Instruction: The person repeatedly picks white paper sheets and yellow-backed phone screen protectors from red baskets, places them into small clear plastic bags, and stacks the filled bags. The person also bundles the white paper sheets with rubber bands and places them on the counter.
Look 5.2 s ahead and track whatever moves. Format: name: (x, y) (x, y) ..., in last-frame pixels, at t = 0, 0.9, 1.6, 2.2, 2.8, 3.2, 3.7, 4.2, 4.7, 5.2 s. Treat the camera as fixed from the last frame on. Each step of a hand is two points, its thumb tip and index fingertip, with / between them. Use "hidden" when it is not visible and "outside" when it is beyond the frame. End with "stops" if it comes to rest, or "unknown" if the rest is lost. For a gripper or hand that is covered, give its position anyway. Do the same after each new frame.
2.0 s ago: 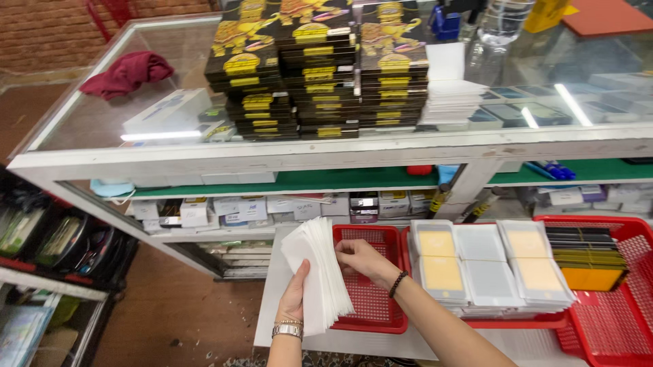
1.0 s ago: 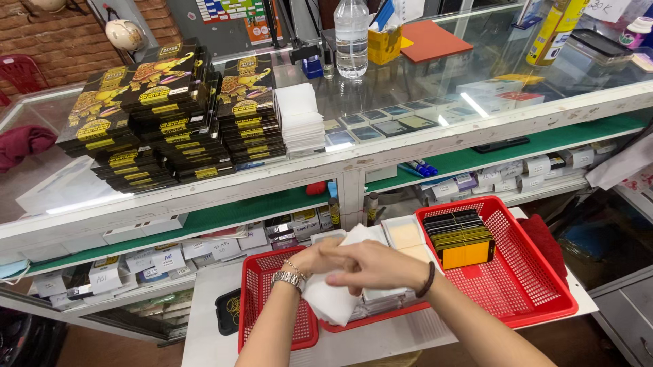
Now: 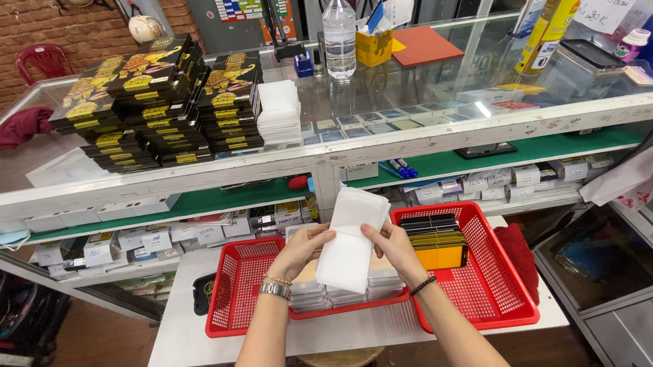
stack of white paper sleeves: (352, 240) (345, 219) (293, 85) (275, 97) (276, 91) stops
bundle of sleeved screen protectors: (299, 260) (299, 260) (299, 260) (299, 260) (299, 260) (305, 254) (310, 250) (343, 245) (337, 229) (317, 254)
left hand: (334, 233)/(330, 226) (340, 206)/(330, 212) (276, 169)/(284, 172) (269, 170)/(275, 167) (321, 214)/(321, 211) (301, 246)/(287, 243) (313, 245)/(312, 239) (349, 260)/(346, 242) (336, 260)/(333, 228) (325, 263)/(308, 241)
right hand: (363, 229)/(362, 234) (355, 212)/(354, 220) (308, 98)/(318, 85) (285, 103)/(287, 92) (351, 195)/(350, 199) (327, 259)/(326, 254) (333, 245)/(338, 234) (351, 247)/(358, 237) (343, 240)/(347, 243) (331, 236)/(329, 240)

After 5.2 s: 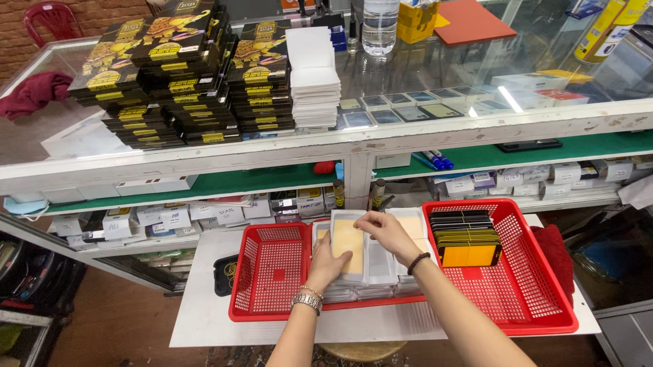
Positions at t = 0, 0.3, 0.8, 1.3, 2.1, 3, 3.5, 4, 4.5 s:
bundle of sleeved screen protectors: (348, 245) (333, 259) (301, 252) (318, 246) (320, 241) (324, 242) (370, 207) (406, 230) (416, 238)
left hand: (349, 252)/(331, 228) (320, 236)/(321, 229) (227, 265)/(221, 267) (281, 258)/(268, 243) (286, 240)/(292, 243) (322, 230)/(316, 236) (358, 214)/(356, 192) (395, 236)/(381, 226) (389, 197)/(393, 195)
right hand: (359, 225)/(356, 228) (322, 231)/(323, 232) (306, 243)/(307, 237) (309, 262)/(310, 256) (286, 272)/(288, 256) (334, 249)/(354, 238) (373, 227)/(386, 203) (405, 241)/(426, 224) (410, 223)/(409, 218)

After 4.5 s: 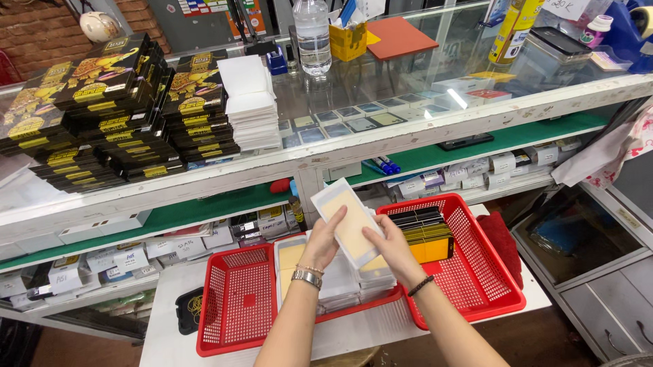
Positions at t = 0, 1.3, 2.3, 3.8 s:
yellow-backed screen protector: (349, 222) (433, 278) (426, 275) hidden
white paper sleeve: (347, 220) (289, 270) (251, 298) hidden
yellow-backed screen protector: hidden (368, 244) (335, 220) (428, 283)
white paper sleeve: hidden (368, 244) (339, 232) (260, 291)
left hand: (342, 209)/(348, 207) (284, 252)/(275, 254) (340, 218)/(343, 217) (257, 270)/(246, 271)
right hand: (365, 231)/(364, 226) (430, 244)/(442, 236) (343, 247)/(340, 240) (363, 248)/(387, 233)

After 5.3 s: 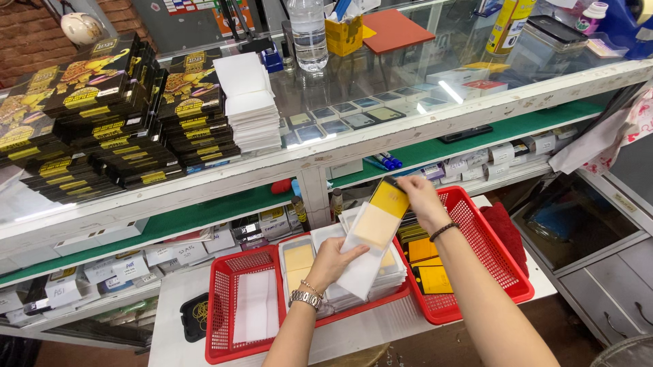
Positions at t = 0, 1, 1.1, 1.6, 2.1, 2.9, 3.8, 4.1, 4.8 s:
yellow-backed screen protector: (381, 214) (450, 278) (450, 278) (450, 278) (450, 278) (450, 278) hidden hidden hidden
white paper sleeve: (365, 253) (253, 310) (252, 304) (257, 304) (257, 304) (257, 304) hidden hidden hidden
yellow-backed screen protector: hidden (380, 239) (381, 237) (346, 228) (379, 214) (442, 207) (449, 268) stops
white paper sleeve: hidden (379, 239) (380, 237) (346, 228) (380, 214) (375, 251) (258, 300) (255, 306) (255, 306)
yellow-backed screen protector: hidden hidden hidden hidden hidden hidden (362, 242) (366, 249) (367, 228)
left hand: (366, 249)/(363, 251) (249, 304)/(230, 300) (258, 288)/(226, 282) (340, 206)/(339, 207) (360, 202)/(351, 199) (379, 237)/(379, 238) (257, 293)/(230, 291) (301, 235)/(283, 228) (374, 223)/(375, 223)
right hand: (398, 177)/(392, 181) (377, 242)/(396, 228) (385, 231)/(395, 222) (362, 248)/(362, 244) (403, 229)/(396, 230) (476, 197)/(474, 197) (359, 260)/(381, 232) (366, 252)/(380, 229) (380, 218)/(380, 212)

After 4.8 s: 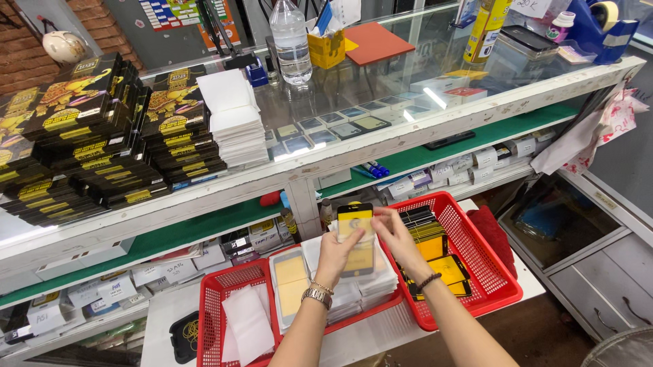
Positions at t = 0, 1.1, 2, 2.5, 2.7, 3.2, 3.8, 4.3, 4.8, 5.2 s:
yellow-backed screen protector: (356, 239) (437, 278) (437, 278) (437, 278) hidden hidden hidden hidden hidden hidden
white paper sleeve: (356, 250) (260, 313) (247, 323) (247, 323) (247, 323) hidden hidden hidden hidden hidden
yellow-backed screen protector: hidden (358, 253) (351, 237) (429, 232) (434, 274) (432, 279) (432, 279) (432, 279) (432, 279) hidden
white paper sleeve: hidden (361, 251) (351, 245) (357, 254) (328, 246) (247, 322) stops
yellow-backed screen protector: hidden hidden hidden hidden (363, 249) (362, 249) (344, 235) (371, 282) (423, 231) (433, 281)
white paper sleeve: hidden hidden hidden hidden (363, 249) (362, 249) (345, 234) (367, 291) (358, 286) (281, 283)
left hand: (363, 233)/(365, 233) (253, 287)/(237, 297) (355, 228)/(358, 225) (350, 246)/(344, 245) (317, 241)/(321, 241) (242, 314)/(226, 317) (338, 211)/(344, 211) (377, 283)/(377, 277) (367, 266)/(365, 265) (274, 264)/(267, 256)
right hand: (370, 227)/(369, 222) (354, 254)/(376, 231) (367, 237)/(364, 231) (463, 207)/(461, 209) (459, 246)/(464, 249) (356, 256)/(377, 230) (361, 249)/(359, 240) (405, 188)/(401, 187) (442, 213)/(441, 211) (434, 241)/(457, 236)

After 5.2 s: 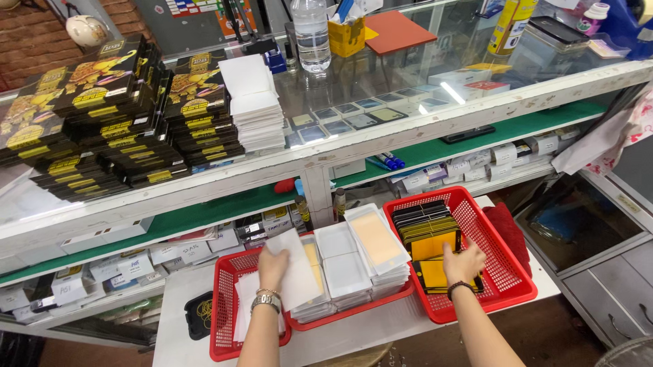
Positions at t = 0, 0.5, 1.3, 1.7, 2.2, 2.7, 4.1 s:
white paper sleeve: (293, 268) (260, 303) (260, 303) (260, 303) (260, 303) hidden hidden
yellow-backed screen protector: (375, 238) (378, 228) (373, 237) (390, 212) (440, 267) (452, 269) hidden
white paper sleeve: (375, 238) (378, 228) (372, 240) (372, 256) (317, 246) (260, 303) (259, 303)
yellow-backed screen protector: hidden hidden hidden hidden (374, 238) (382, 235) (439, 266)
white paper sleeve: hidden hidden hidden hidden (374, 238) (382, 235) (346, 239)
left hand: (286, 249)/(279, 242) (294, 240)/(274, 231) (376, 230)/(371, 231) (378, 240)/(375, 243) (313, 232)/(304, 235) (258, 286)/(218, 282) (339, 225)/(340, 221)
right hand: (446, 235)/(470, 231) (389, 226)/(395, 219) (387, 206)/(386, 205) (412, 182)/(410, 183) (463, 249)/(482, 240) (380, 240)/(396, 223) (463, 245)/(478, 248)

